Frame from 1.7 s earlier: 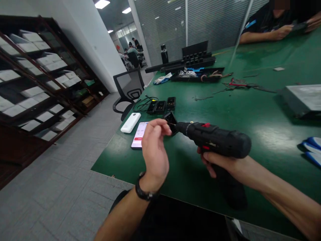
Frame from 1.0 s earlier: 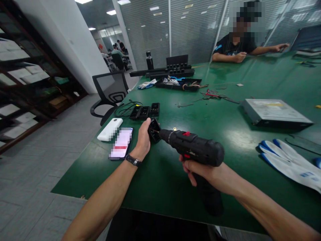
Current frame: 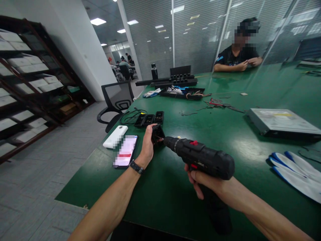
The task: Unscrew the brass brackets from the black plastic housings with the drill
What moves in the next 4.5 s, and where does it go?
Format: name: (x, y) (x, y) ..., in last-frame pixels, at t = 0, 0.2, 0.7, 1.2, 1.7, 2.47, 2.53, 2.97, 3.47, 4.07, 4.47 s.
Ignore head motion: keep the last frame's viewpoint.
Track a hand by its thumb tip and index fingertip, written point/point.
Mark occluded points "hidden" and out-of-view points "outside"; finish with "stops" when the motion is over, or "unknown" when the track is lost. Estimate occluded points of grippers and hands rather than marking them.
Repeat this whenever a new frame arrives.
black cordless drill: (205, 161) (205, 160) (207, 152) (206, 158) (205, 162) stops
right hand: (188, 175)/(185, 173) (187, 174)/(186, 173) (193, 164)/(188, 166) (189, 170)/(186, 170) (186, 175)/(182, 170) (186, 174)/(185, 176) (186, 174)/(185, 176) (186, 175)/(185, 176) stops

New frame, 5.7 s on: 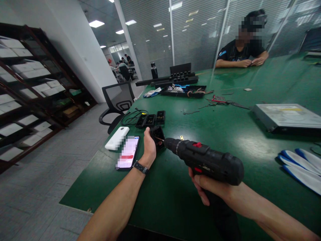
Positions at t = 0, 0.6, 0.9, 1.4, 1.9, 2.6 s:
black cordless drill: (208, 163) (208, 162) (208, 162) (208, 163) (209, 164) (211, 156)
right hand: (191, 179)/(189, 179) (191, 179)/(189, 178) (191, 178)/(189, 178) (190, 179)/(189, 177) (190, 180)/(189, 178) (195, 170)/(191, 171)

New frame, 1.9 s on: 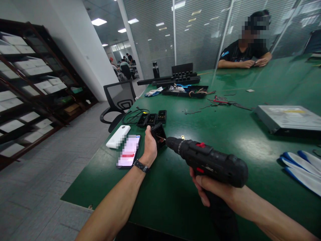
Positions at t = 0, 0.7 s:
black cordless drill: (211, 164) (214, 156)
right hand: (192, 179)/(191, 177) (197, 169)/(193, 170)

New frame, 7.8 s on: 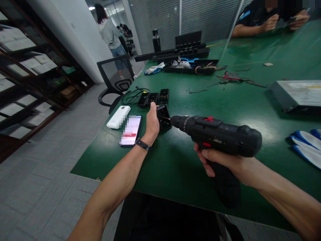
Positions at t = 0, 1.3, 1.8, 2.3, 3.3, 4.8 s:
black plastic housing: (164, 118) (165, 117) (162, 117) (162, 114) (162, 113) (161, 111)
left hand: (152, 102)/(163, 109) (161, 114)/(159, 114) (164, 120)/(161, 106) (168, 118)/(161, 108) stops
right hand: (197, 154)/(195, 151) (198, 153)/(197, 152) (199, 154)/(197, 153) (198, 153)/(197, 152) (198, 145)/(193, 149) (192, 152)/(195, 157)

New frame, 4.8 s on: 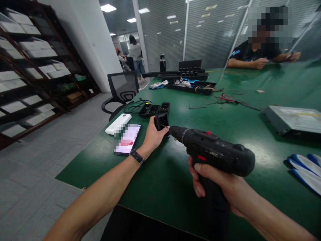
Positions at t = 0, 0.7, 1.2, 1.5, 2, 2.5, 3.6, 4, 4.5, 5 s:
right hand: (189, 164)/(192, 171) (191, 167)/(190, 167) (192, 167)/(189, 166) (191, 168)/(189, 164) (191, 168)/(190, 167) (191, 166)/(191, 170) (190, 167)/(190, 168) stops

